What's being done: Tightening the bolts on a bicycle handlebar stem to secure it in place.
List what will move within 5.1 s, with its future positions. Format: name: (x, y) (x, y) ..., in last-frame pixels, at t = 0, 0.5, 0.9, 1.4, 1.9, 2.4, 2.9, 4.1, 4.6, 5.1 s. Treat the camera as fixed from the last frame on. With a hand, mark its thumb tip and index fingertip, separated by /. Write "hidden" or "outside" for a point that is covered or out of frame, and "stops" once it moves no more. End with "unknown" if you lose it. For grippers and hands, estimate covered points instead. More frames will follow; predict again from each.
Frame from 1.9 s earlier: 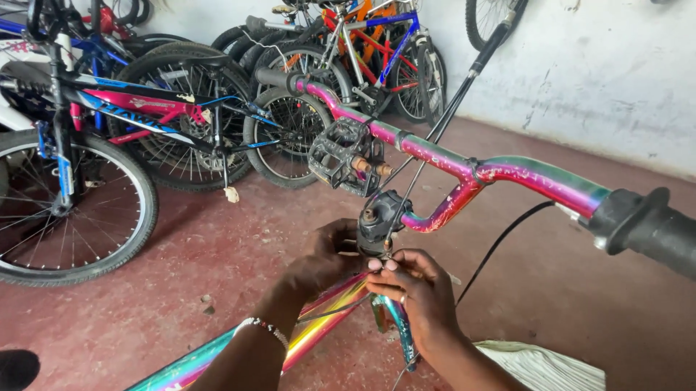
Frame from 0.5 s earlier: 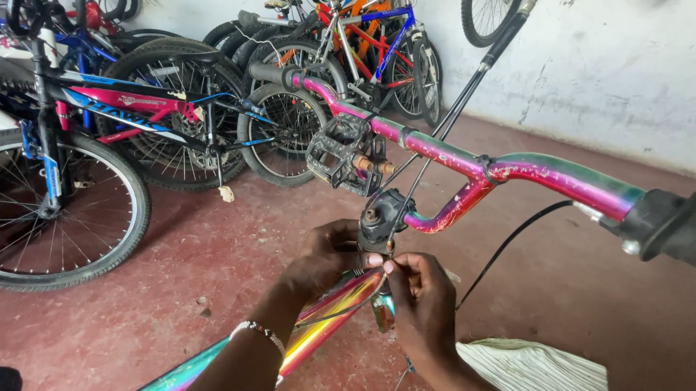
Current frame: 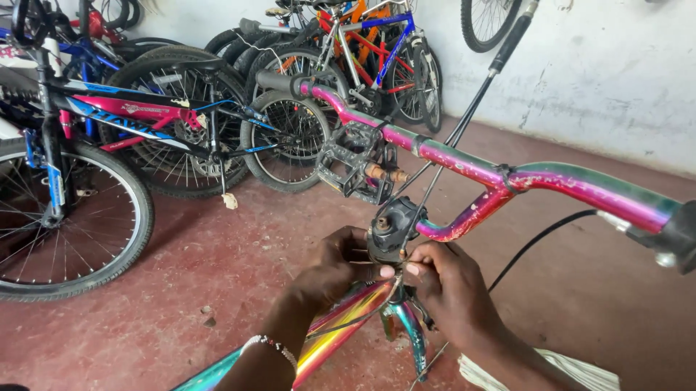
iridescent BMX handlebar with pedals tied on: (455, 161) (455, 161) (455, 161) (400, 138) (396, 158) (393, 158) (394, 158) (398, 149) (414, 147) (422, 137)
black split brake cable: (489, 76) (500, 78) (374, 61) stops
left hand: (388, 274)/(376, 246) (374, 250)/(375, 235) (363, 249)/(364, 237) (382, 257)/(382, 246) (383, 268)/(387, 256) (383, 266)/(391, 251) (386, 263)/(392, 255) (390, 264)/(392, 255) (387, 254)/(392, 249) (387, 255)/(393, 249)
right hand: (415, 267)/(416, 268) (403, 268)/(404, 261) (364, 210)/(374, 223) (338, 144)/(395, 161) (346, 135)/(407, 157) (350, 129)/(397, 163) (353, 130)/(399, 166) (356, 123)/(406, 163) (364, 112)/(423, 166) (365, 91)/(418, 156)

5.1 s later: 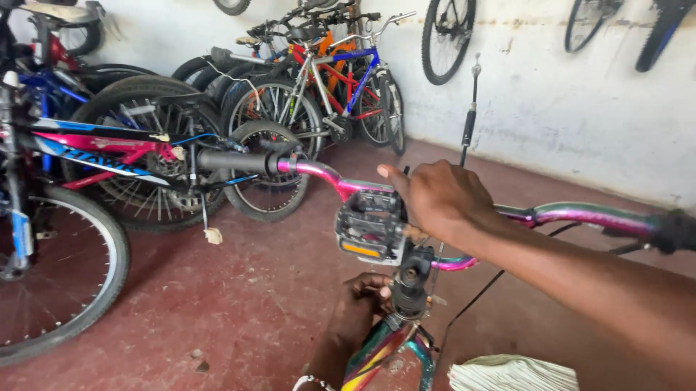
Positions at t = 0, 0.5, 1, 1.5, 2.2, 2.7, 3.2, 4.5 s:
iridescent BMX handlebar with pedals tied on: (430, 201) (433, 204) (440, 207) (443, 221) (447, 235) (454, 235) (472, 244) (461, 228)
black split brake cable: (465, 147) (465, 147) (465, 147) (465, 147) (490, 176) (491, 168) (568, 210) (355, 351)
left hand: (388, 291)/(393, 285) (414, 321)/(410, 288) (415, 313)/(392, 277) (426, 316)/(395, 292) (404, 308)/(399, 276) (434, 296)/(426, 275) (491, 276)/(479, 279) (370, 315)/(437, 346)
right hand: (383, 165)/(428, 217) (391, 163)/(424, 213) (464, 223)/(465, 228) (478, 294)/(466, 262) (457, 279)/(452, 297) (469, 264)/(460, 285) (494, 280)/(478, 276) (484, 250)/(462, 266)

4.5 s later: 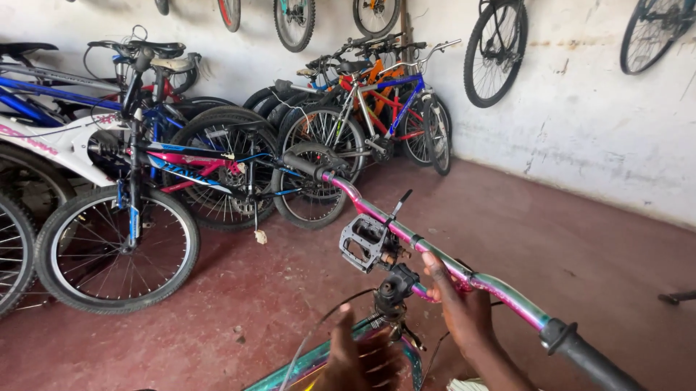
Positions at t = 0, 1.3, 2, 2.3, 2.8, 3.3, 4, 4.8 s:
black split brake cable: (321, 323) (354, 385) stops
left hand: (344, 303)/(394, 336) (414, 327)/(393, 299) (387, 307)/(385, 289) (391, 309)/(384, 279) (386, 316)/(385, 285) (395, 313)/(385, 292) (391, 309)/(389, 298) (397, 316)/(391, 294)
right hand: (431, 263)/(422, 275) (432, 289)/(430, 289) (379, 287)/(390, 282) (399, 291)/(386, 277) (391, 290)/(393, 279) (376, 292)/(398, 281) (383, 288)/(393, 289) (392, 284)/(379, 282)

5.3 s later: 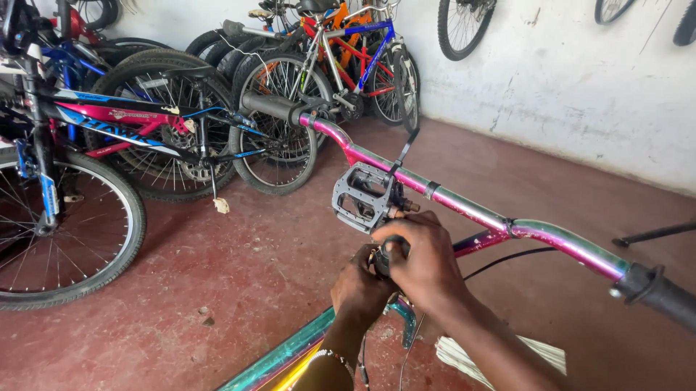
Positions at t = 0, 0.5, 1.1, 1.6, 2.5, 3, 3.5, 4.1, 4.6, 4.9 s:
right hand: (397, 254)/(374, 237) (399, 253)/(381, 235) (370, 249)/(395, 242) (381, 249)/(387, 234) (405, 246)/(391, 223) (392, 252)/(388, 246) (398, 253)/(384, 245) (392, 252)/(380, 248) (390, 248)/(386, 243) (386, 254)/(396, 245)

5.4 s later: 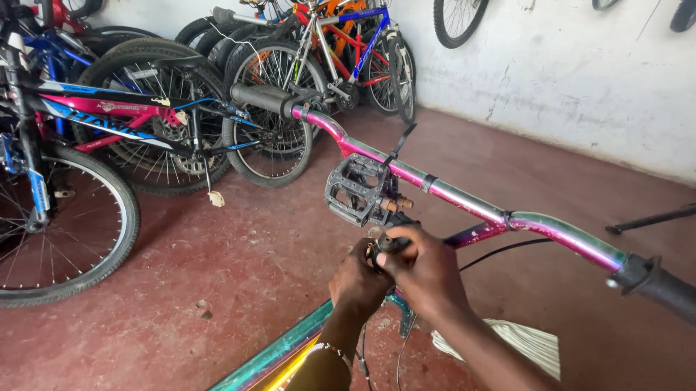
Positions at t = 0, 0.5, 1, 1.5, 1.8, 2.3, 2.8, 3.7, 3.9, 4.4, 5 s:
long rusty stem bolt: (386, 242) (385, 240) (386, 240) (388, 239) (388, 242) (388, 242) (384, 241) (390, 214) (389, 211) (396, 172) (414, 332)
right hand: (382, 258)/(386, 231) (380, 276)/(385, 225) (383, 270)/(386, 230) (388, 281)/(392, 226) (389, 278)/(391, 228) (391, 271)/(389, 232) (381, 270)/(383, 228) (387, 218)/(391, 202) (393, 219)/(390, 201) (384, 172)/(389, 163) (396, 290)/(400, 296)

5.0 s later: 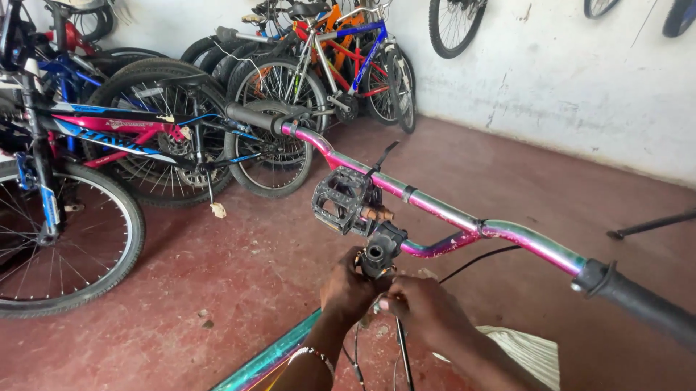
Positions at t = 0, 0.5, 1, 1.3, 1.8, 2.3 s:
iridescent BMX handlebar with pedals tied on: (414, 197) (416, 198) (415, 198) (419, 197) (410, 190) (397, 182)
long rusty stem bolt: (401, 339) (374, 360) (374, 360) (374, 360) hidden hidden
left hand: (393, 277)/(373, 259) (378, 275)/(371, 256) (390, 275)/(365, 244) (390, 273)/(368, 242) (389, 272)/(354, 240) (408, 298)/(407, 292)
right hand: (382, 298)/(387, 303) (371, 258)/(389, 238) (364, 266)/(381, 249) (358, 261)/(387, 238) (469, 239)/(481, 232) (403, 222)/(442, 225)

